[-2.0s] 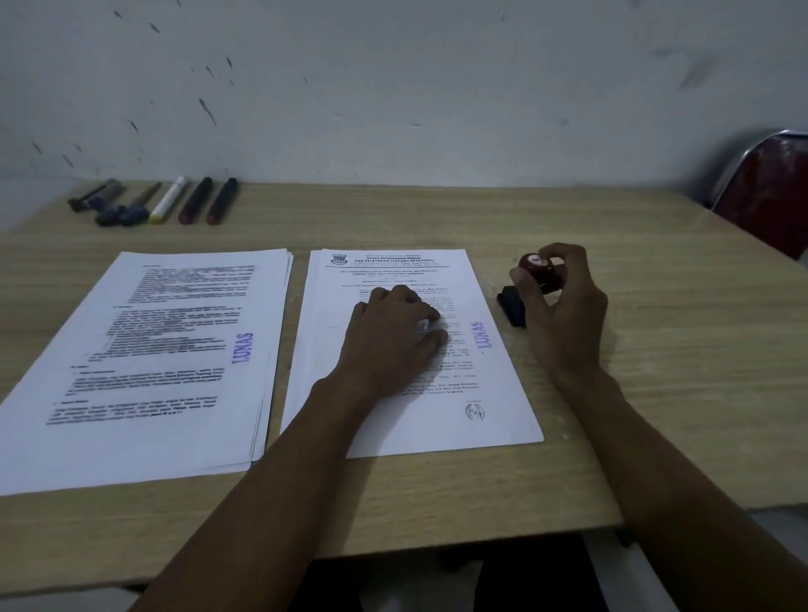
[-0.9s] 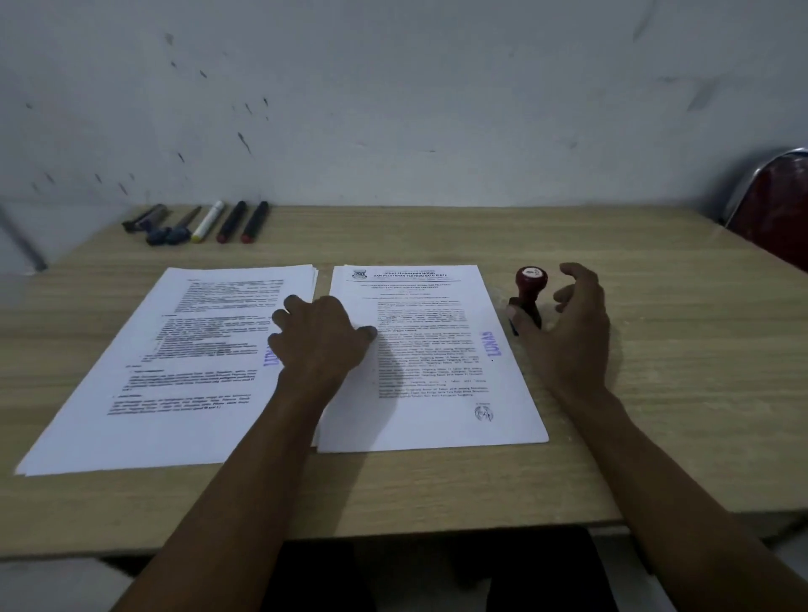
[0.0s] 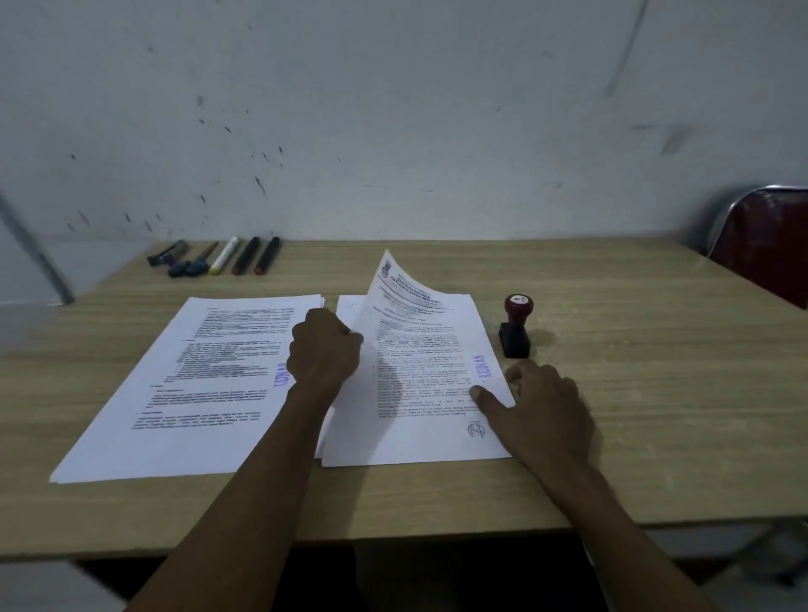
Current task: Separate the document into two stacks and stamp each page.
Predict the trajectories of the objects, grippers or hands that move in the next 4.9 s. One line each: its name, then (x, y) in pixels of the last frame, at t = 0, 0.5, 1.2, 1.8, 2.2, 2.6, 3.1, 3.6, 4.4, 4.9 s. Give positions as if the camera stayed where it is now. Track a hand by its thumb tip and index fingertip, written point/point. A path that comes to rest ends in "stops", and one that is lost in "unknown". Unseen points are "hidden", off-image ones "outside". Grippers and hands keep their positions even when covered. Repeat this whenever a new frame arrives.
red-handled rubber stamp: (516, 323) (516, 323) (516, 323) (516, 323) (516, 323) (516, 323) (516, 323) (517, 315) (487, 336) (484, 338)
printed sheet with letterhead: (414, 366) (346, 330) (228, 371) (237, 374) (238, 377) (239, 378) (219, 378) stops
left hand: (359, 331)/(343, 334) (271, 304)/(270, 305) (152, 335)/(156, 339) (188, 342)/(150, 336) (204, 357)/(158, 341) (206, 351)/(158, 339) (359, 310)/(349, 302) (446, 326)/(438, 313) (447, 347)/(443, 337) (447, 347)/(442, 337)
right hand: (471, 384)/(505, 376) (414, 352)/(431, 356) (273, 385)/(296, 348) (262, 378)/(291, 352) (253, 384)/(280, 364) (261, 386)/(286, 360) (427, 334)/(444, 317) (492, 314)/(515, 300) (471, 335)/(488, 311) (470, 335)/(476, 304)

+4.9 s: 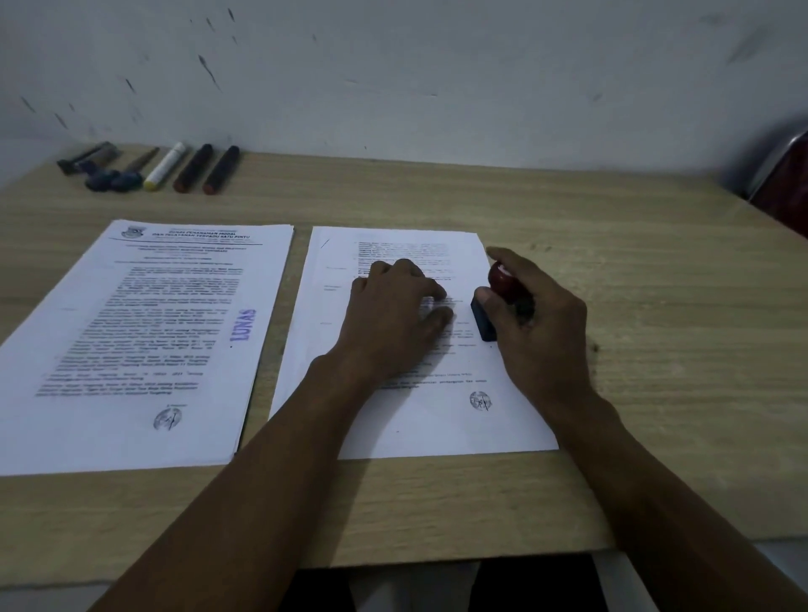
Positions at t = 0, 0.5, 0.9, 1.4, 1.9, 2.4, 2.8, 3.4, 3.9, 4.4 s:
red-handled rubber stamp: (501, 293) (499, 293) (498, 294) (548, 278) (553, 265) (542, 267) stops
printed sheet with round seal: (407, 332) (407, 332) (407, 332) (407, 332) (407, 332) (407, 332) (407, 332) (405, 326) (412, 323) (410, 230)
left hand: (450, 302)/(444, 288) (449, 302)/(444, 287) (449, 304)/(443, 287) (448, 305)/(444, 290) (438, 294)/(430, 276) (433, 289)/(423, 269) (365, 293)/(306, 274) (371, 319)/(310, 298) (377, 323)/(306, 298) (317, 256)/(296, 284)
right hand: (482, 288)/(494, 247) (481, 287)/(491, 248) (481, 292)/(492, 250) (529, 265)/(563, 227) (530, 257)/(564, 236) (513, 270)/(560, 223) (479, 346)/(523, 353) (493, 346)/(516, 343) (509, 330)/(521, 319) (530, 282)/(526, 284)

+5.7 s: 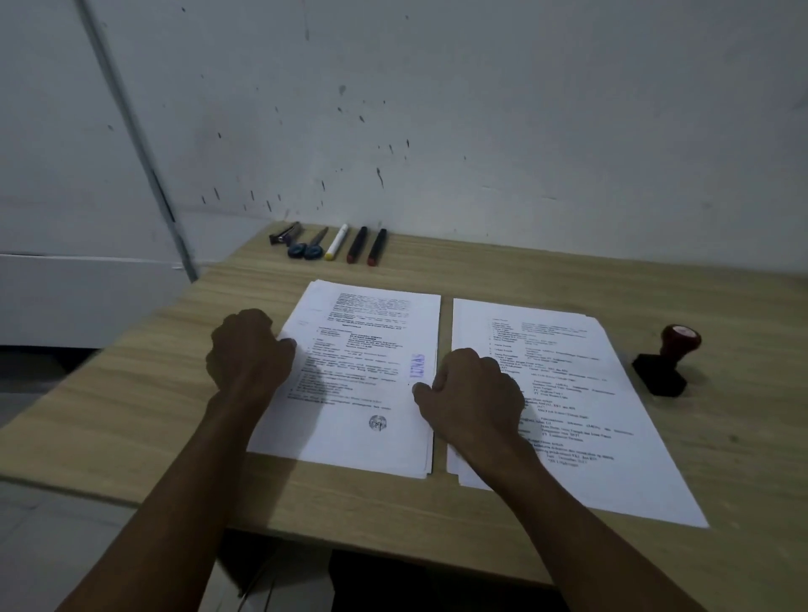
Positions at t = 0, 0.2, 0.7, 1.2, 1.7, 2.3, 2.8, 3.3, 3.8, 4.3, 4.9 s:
red-handled rubber stamp: (669, 358) (669, 358) (669, 358) (674, 349) (634, 380) (632, 386) (632, 384) (635, 387) (678, 360) (697, 354) (677, 355)
left hand: (288, 336)/(265, 322) (310, 320)/(291, 308) (516, 339)/(508, 330) (578, 369)/(573, 353) (575, 371)/(568, 356) (572, 371)/(565, 357) (570, 372)/(564, 358) (571, 375)/(564, 362) (581, 373)/(569, 357) (572, 359)/(559, 340) (522, 351)/(477, 335)
right hand: (417, 377)/(439, 379) (438, 370)/(454, 371) (635, 360)/(685, 342) (661, 338)/(679, 323) (620, 373)/(634, 343) (619, 381)/(626, 350) (617, 382)/(629, 353) (619, 386)/(633, 358) (653, 351)/(675, 318) (674, 349)/(707, 329) (657, 350)/(688, 328)

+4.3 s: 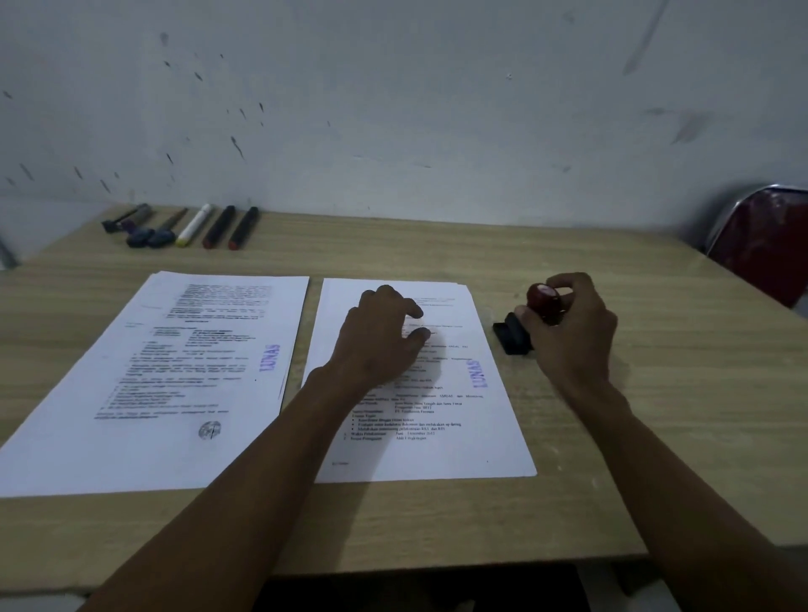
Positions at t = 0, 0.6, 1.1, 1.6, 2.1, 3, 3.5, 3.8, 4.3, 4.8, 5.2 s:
red-handled rubber stamp: (538, 310) (523, 313) (521, 313) (521, 313) (521, 313) (521, 313) (521, 313) (520, 310) (482, 322) (460, 335) (457, 332)
printed sheet with numbered lists: (408, 368) (408, 368) (408, 369) (365, 340) (209, 368) (186, 367) stops
left hand: (429, 328)/(420, 310) (381, 326)/(338, 314) (347, 321)/(333, 314) (300, 278)/(294, 280) (144, 299)/(131, 295) (183, 282)/(160, 264) (386, 314)/(381, 299) (407, 327)/(404, 314) (426, 344)/(422, 346) (424, 347)/(423, 337) (423, 349)/(422, 339)
right hand: (519, 307)/(544, 286) (506, 310)/(531, 286) (510, 324)/(567, 285) (454, 311)/(476, 309) (307, 353)/(302, 357) (329, 320)/(343, 299) (503, 320)/(550, 277) (508, 301)/(528, 289) (466, 312)/(479, 301) (444, 332)/(454, 310) (449, 329)/(462, 314)

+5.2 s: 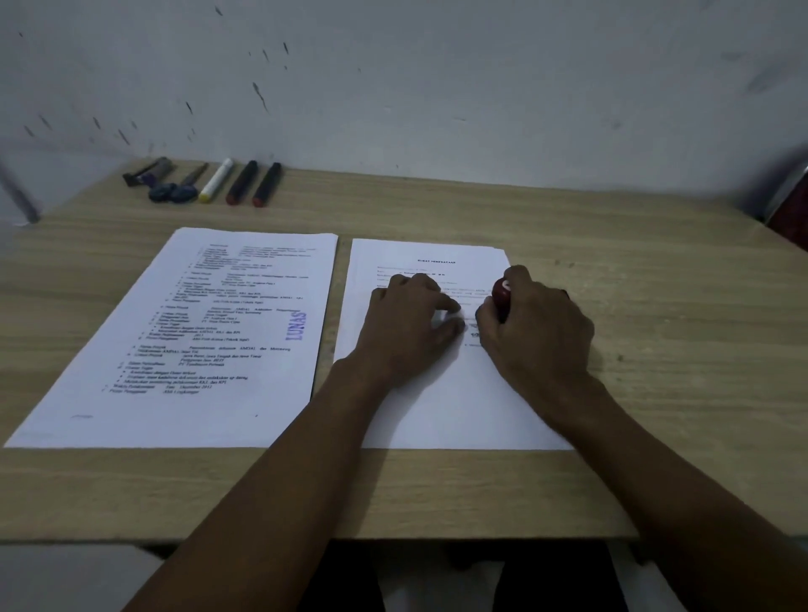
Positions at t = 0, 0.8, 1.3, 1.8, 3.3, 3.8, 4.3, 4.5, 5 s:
red-handled rubber stamp: (501, 299) (498, 299) (584, 279) (585, 276) (563, 280) stops
short letter sheet with signature: (438, 333) (438, 333) (438, 333) (438, 333) (447, 337) (444, 335) (428, 305) (391, 286) (225, 323)
left hand: (463, 316)/(461, 305) (459, 318)/(457, 309) (456, 300)/(451, 295) (447, 293)/(439, 289) (409, 315)/(350, 290) (377, 281)/(360, 278) (346, 241)/(346, 269) (301, 226)/(302, 256) (137, 266)/(131, 264)
right hand: (493, 295)/(506, 280) (497, 293)/(512, 283) (566, 260)/(600, 255) (567, 261)/(599, 255) (496, 340)/(537, 344) (503, 343)/(540, 326) (498, 315)/(531, 309) (475, 297)/(482, 312) (308, 316)/(333, 333)

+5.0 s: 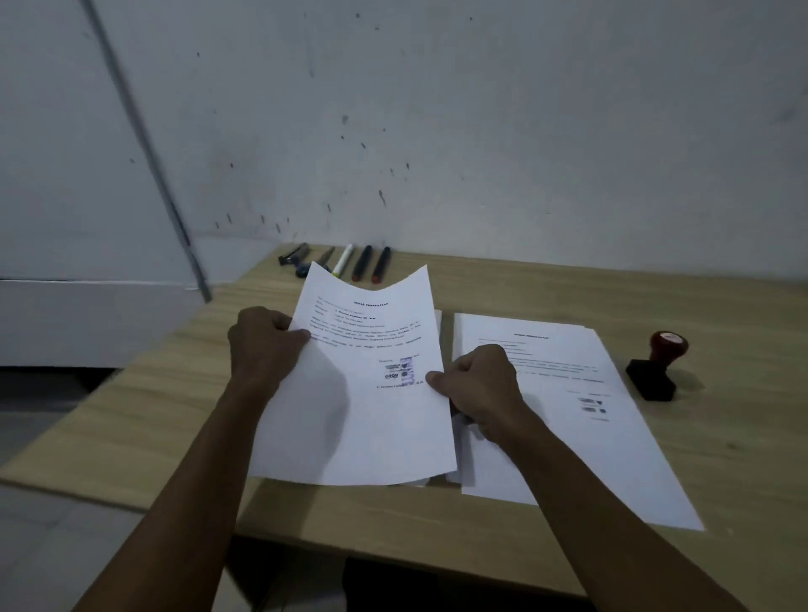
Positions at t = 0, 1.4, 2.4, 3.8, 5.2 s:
red-handled rubber stamp: (659, 363) (659, 363) (651, 358) (598, 382) (688, 353)
short letter sheet with signature: (360, 377) (343, 379) stops
left hand: (304, 329)/(299, 327) (479, 338)/(480, 333) (558, 380)/(556, 377) stops
right hand: (428, 376)/(446, 393) (538, 370)/(553, 359) (642, 357)/(648, 347) (599, 358)/(613, 366) (665, 324)/(688, 335)

